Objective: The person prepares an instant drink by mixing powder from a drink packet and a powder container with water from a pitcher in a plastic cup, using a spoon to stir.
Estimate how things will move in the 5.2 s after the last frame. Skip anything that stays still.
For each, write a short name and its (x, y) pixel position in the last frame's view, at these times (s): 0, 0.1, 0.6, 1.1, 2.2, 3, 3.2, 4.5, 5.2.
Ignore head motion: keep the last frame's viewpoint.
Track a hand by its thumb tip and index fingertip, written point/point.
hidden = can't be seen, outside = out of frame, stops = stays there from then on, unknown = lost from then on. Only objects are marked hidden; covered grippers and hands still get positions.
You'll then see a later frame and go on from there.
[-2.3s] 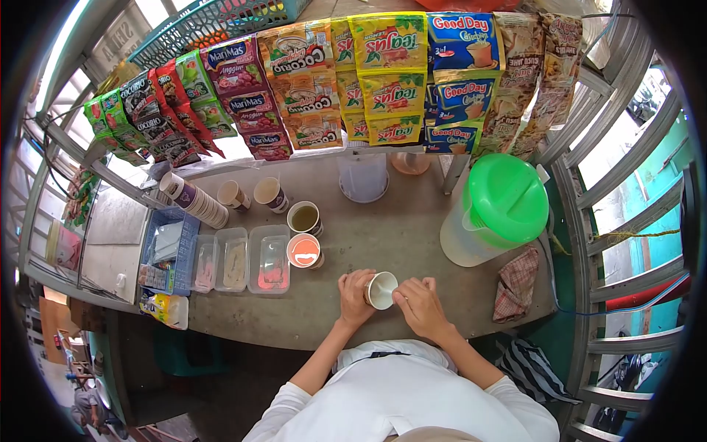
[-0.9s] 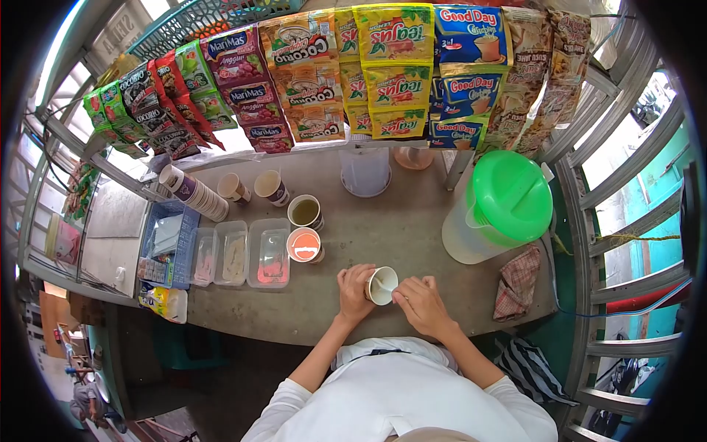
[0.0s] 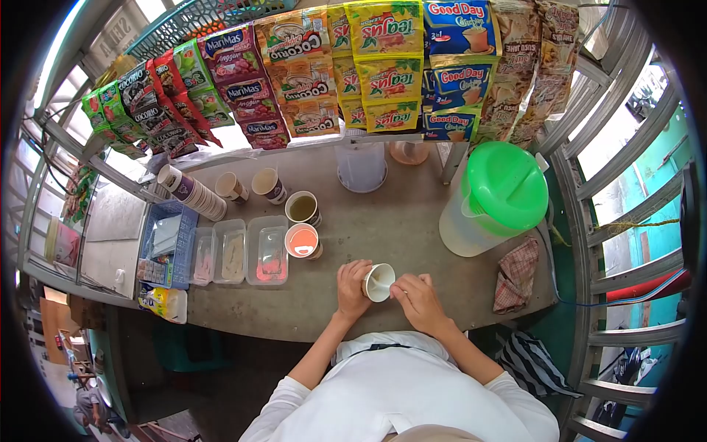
plastic pitcher with green lid: (495, 199) (495, 199) (495, 199) (495, 199) (495, 199) (495, 199) (495, 199) (492, 205) (458, 221)
left hand: (378, 282)/(369, 267) (378, 280)/(367, 265) (376, 279)/(369, 265) (376, 279)/(368, 265) (378, 279)/(370, 263) (379, 279)/(370, 264) (382, 281)/(366, 262) (400, 302)/(387, 266) (392, 306)/(385, 266)
right hand: (393, 291)/(395, 293) (394, 290)/(397, 292) (396, 287)/(398, 293) (394, 285)/(396, 290) (394, 284)/(397, 287) (395, 284)/(397, 288) (392, 291)/(399, 271) (538, 173)/(513, 171) (504, 177)/(466, 167)

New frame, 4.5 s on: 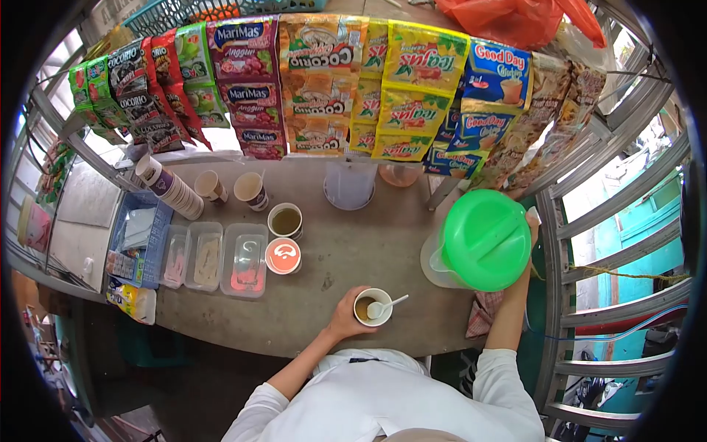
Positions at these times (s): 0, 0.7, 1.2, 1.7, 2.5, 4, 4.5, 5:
paper cup with white interior: (372, 307) (368, 310) (363, 315) stops
plastic pitcher with green lid: (479, 242) (452, 261) (441, 272) (433, 281) hidden (430, 285) stops
left hand: (378, 326)/(369, 289) (371, 330)/(368, 291) (367, 334)/(363, 296) (367, 340)/(359, 301) stops
right hand: (528, 215)/(504, 210) (502, 224)/(464, 206) (492, 239)/(453, 217) (479, 247)/(439, 223) unknown

